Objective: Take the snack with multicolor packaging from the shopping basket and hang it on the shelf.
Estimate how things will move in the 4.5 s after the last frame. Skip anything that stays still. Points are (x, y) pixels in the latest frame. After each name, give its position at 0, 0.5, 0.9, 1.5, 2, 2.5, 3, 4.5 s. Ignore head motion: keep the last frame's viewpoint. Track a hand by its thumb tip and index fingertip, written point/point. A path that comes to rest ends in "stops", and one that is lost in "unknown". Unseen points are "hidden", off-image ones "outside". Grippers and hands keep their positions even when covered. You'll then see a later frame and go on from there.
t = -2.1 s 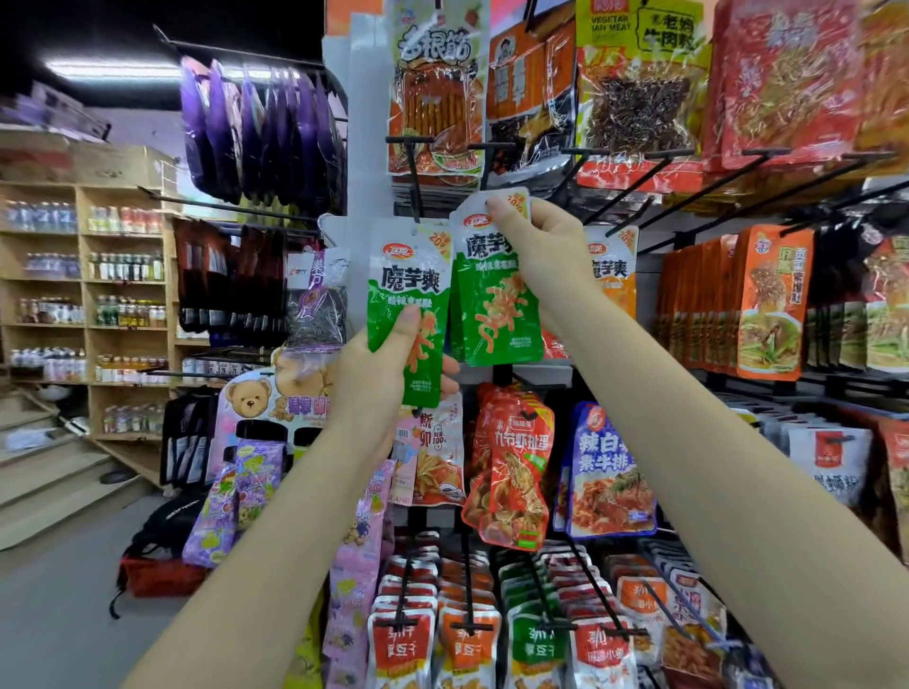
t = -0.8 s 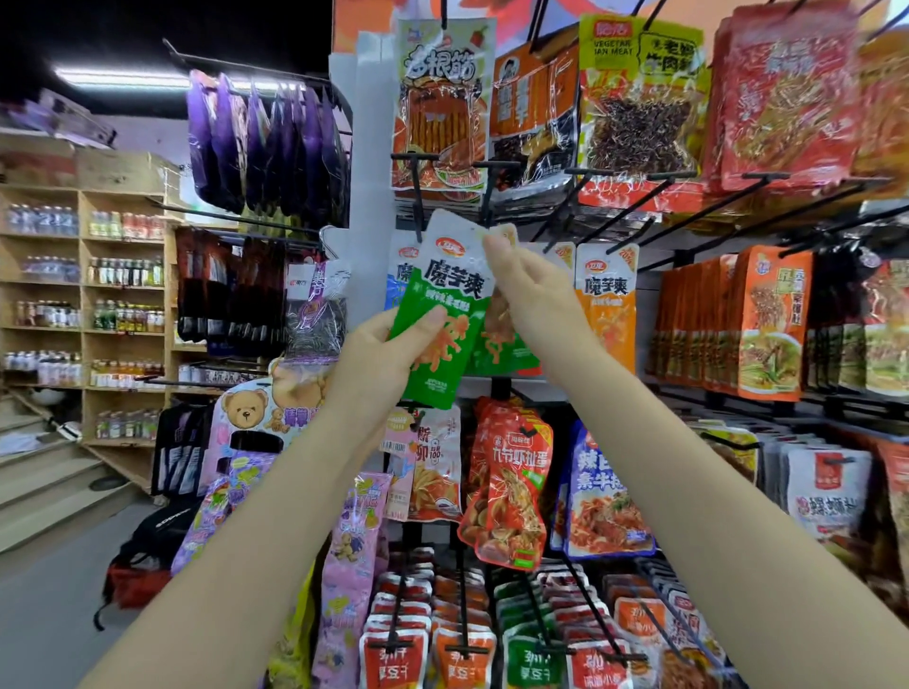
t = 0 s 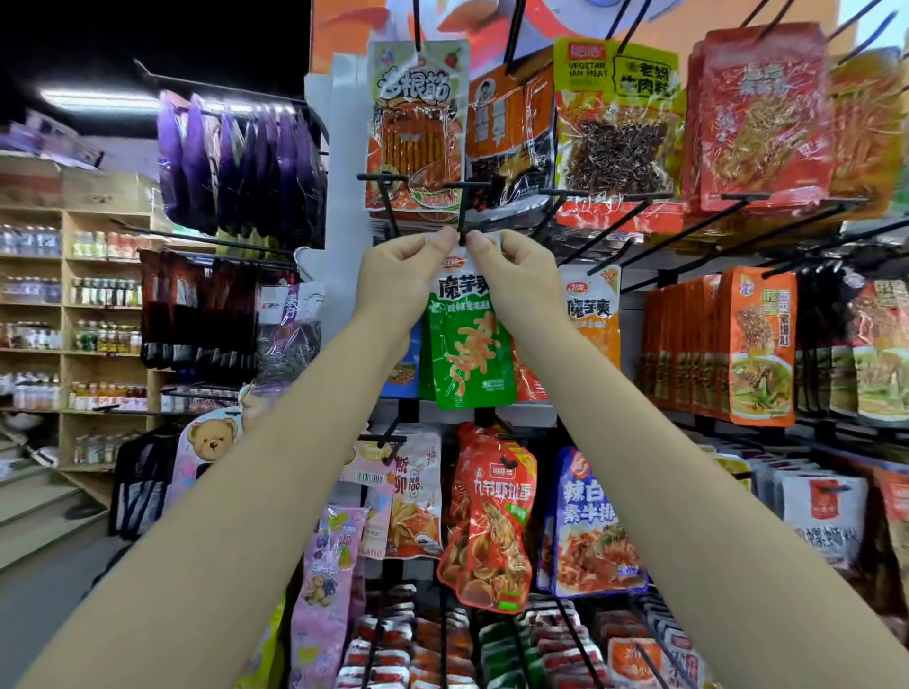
green konjac snack packet: (469, 327) (451, 330) (452, 333) (435, 328) hidden hidden hidden hidden
left hand: (459, 227)/(458, 243) (443, 338)/(440, 276) (440, 348)/(441, 287) (550, 414)/(559, 357) outside outside outside outside
right hand: (475, 237)/(498, 271) (456, 339)/(475, 261) (457, 354)/(470, 268) (620, 442)/(618, 402) outside outside outside outside

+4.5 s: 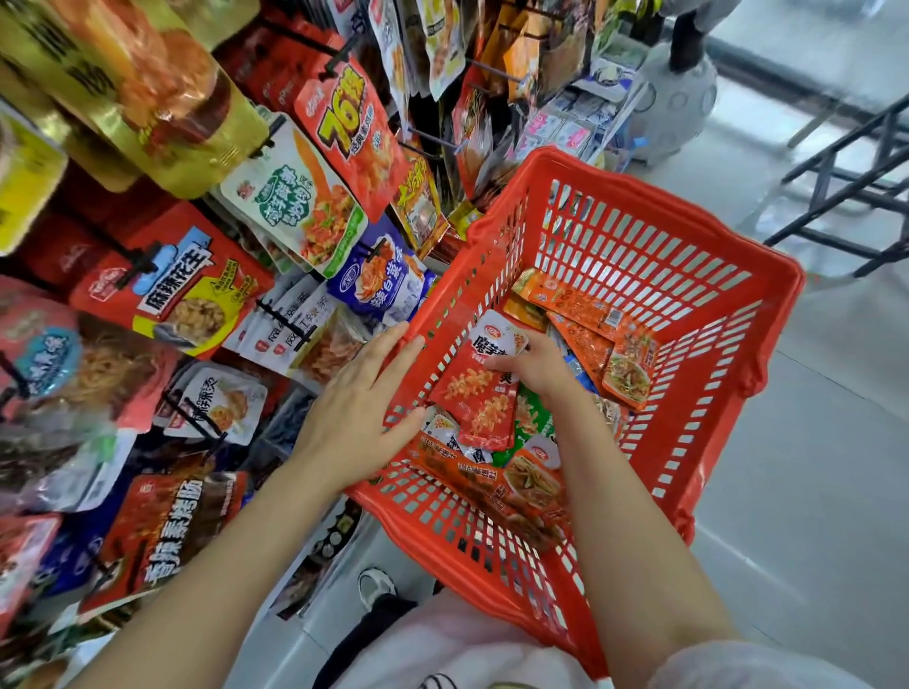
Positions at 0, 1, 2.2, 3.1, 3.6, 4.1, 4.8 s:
orange konjac snack packet: hidden hidden hidden (517, 372) (442, 382) (178, 477) hidden
orange konjac snack packet: hidden hidden hidden hidden (456, 484) outside hidden
red konjac snack packet: (480, 381) (374, 335) (379, 347) (371, 358) (364, 387) (80, 510) hidden
left hand: (426, 403)/(417, 329) (383, 363)/(374, 348) (384, 366)/(374, 357) (388, 383)/(374, 371) (385, 419)/(377, 388) (171, 475)/(186, 479) unknown
right hand: (478, 359)/(490, 345) (504, 340)/(515, 324) (484, 352)/(504, 304) (512, 354)/(514, 380) (436, 345)/(439, 350) (116, 451)/(149, 408) unknown

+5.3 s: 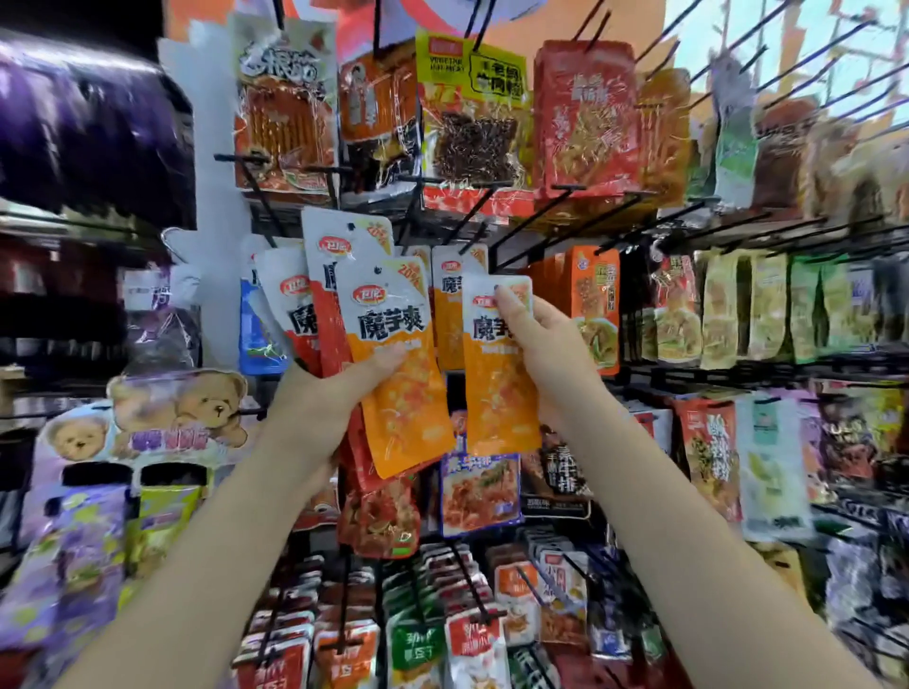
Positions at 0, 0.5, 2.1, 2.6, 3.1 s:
orange konjac snack packet: (500, 365) (489, 286) (459, 304) (459, 304) hidden
orange konjac snack packet: (426, 423) (370, 347) (473, 293) (477, 290) (454, 303)
red konjac snack packet: (397, 371) (344, 294) hidden (384, 301) (392, 302)
right hand: (494, 286)/(479, 300) (484, 205)/(488, 247) (490, 222)/(478, 240) (487, 218)/(488, 232) (486, 238)/(489, 253)

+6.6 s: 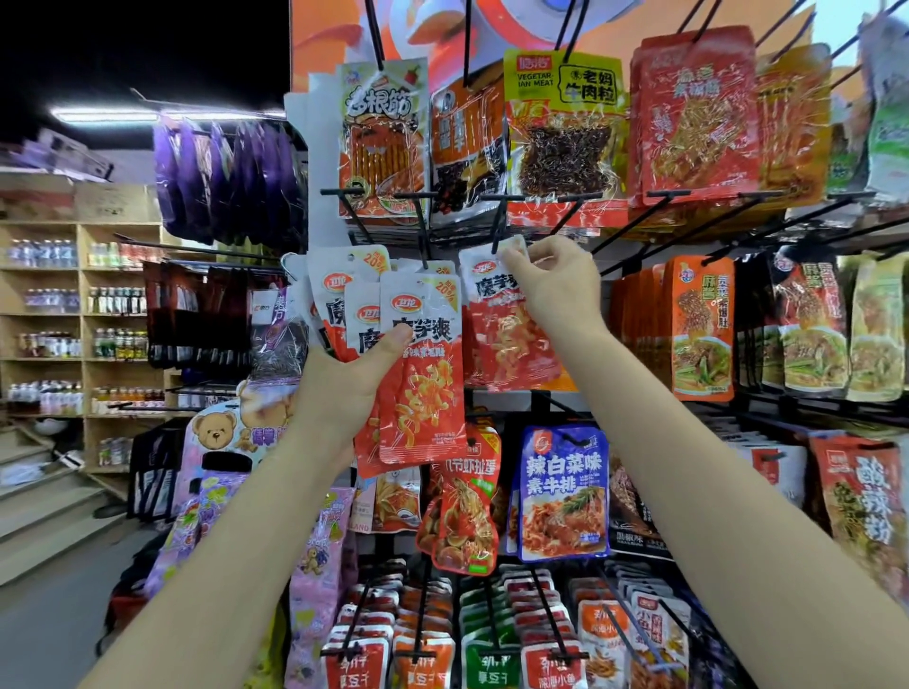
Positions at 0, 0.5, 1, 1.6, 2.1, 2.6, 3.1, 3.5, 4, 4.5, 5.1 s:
red konjac snack packet: hidden (476, 334) (502, 309) (494, 305) (502, 309) (498, 334) (498, 334) hidden hidden hidden hidden
red konjac snack packet: hidden hidden (394, 387) (397, 387) (410, 387) (439, 361) (524, 325) (498, 308) (494, 304) (495, 303) (476, 318)
red konjac snack packet: hidden hidden (353, 314) (358, 312) (366, 312) (379, 291) (400, 339) (402, 344) (402, 346) (404, 345) (411, 344)

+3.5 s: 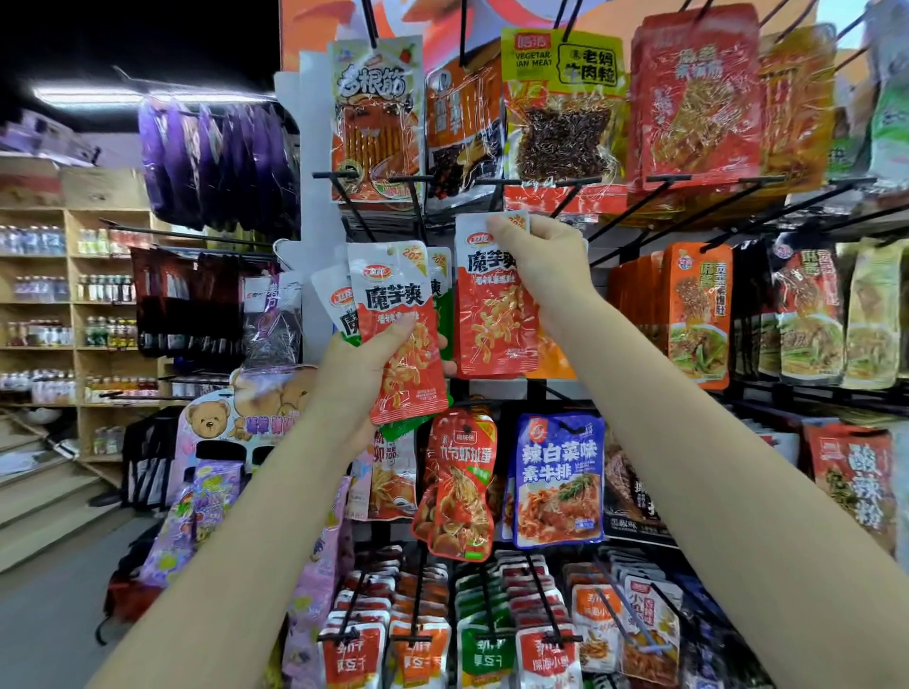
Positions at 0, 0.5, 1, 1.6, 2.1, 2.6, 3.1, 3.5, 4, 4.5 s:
red konjac snack packet: (496, 294) (491, 290) (492, 289) (472, 304) (472, 304) hidden hidden hidden hidden hidden
red konjac snack packet: (398, 332) (398, 334) (400, 333) (407, 332) (500, 324) (496, 295) (493, 294) (498, 304) stops
green konjac snack packet: (354, 330) (352, 330) (354, 329) (355, 327) (392, 341) (402, 359) (407, 357) (454, 342) (448, 326) (433, 293)
left hand: (415, 320)/(424, 324) (416, 321)/(423, 317) (414, 321)/(423, 317) (429, 327)/(425, 318) (420, 309)/(417, 326) (419, 330)/(408, 330) (424, 331)/(415, 327) (487, 317)/(472, 323) (439, 249)/(443, 253) (410, 219)/(411, 220)
right hand: (487, 213)/(496, 247) (490, 205)/(516, 234) (493, 206)/(508, 238) (507, 263)/(530, 259) (497, 241)/(501, 244) (486, 207)/(506, 222) (497, 219)/(518, 238) (472, 260)/(488, 294) (460, 239)/(487, 272) (431, 200)/(443, 230)

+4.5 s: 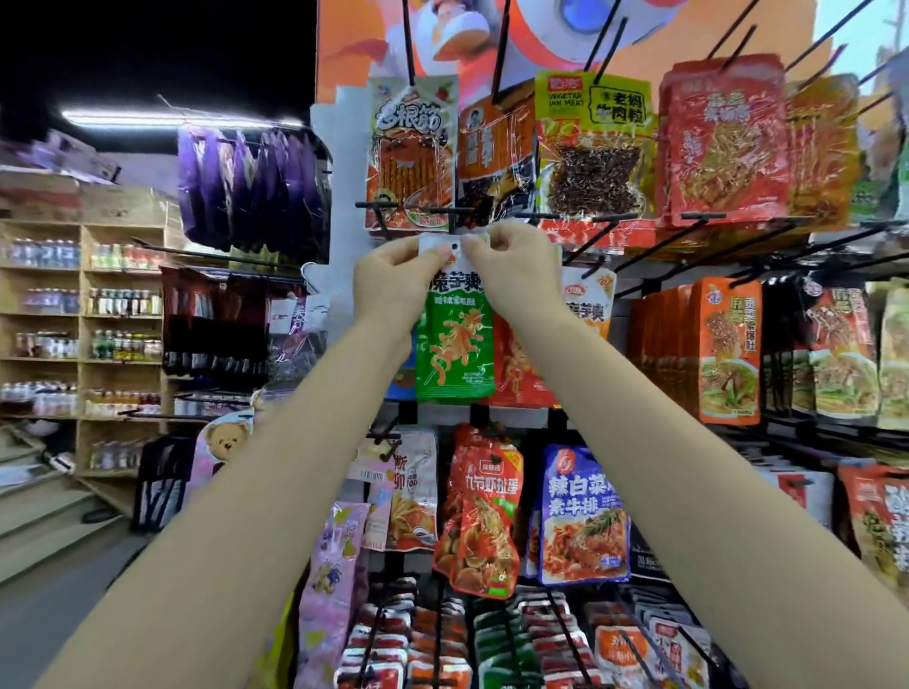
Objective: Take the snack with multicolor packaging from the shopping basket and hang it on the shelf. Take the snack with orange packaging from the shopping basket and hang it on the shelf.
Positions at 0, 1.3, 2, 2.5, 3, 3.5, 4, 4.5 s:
orange konjac snack packet: (585, 320) (606, 331) (567, 314) hidden hidden hidden hidden hidden
red konjac snack packet: (518, 341) (511, 338) (496, 315) hidden hidden hidden hidden hidden
green konjac snack packet: (456, 318) (456, 337) (433, 315) hidden hidden hidden hidden hidden
left hand: (446, 248)/(447, 249) (470, 330)/(465, 278) unknown
right hand: (468, 231)/(477, 259) (499, 341)/(508, 284) unknown

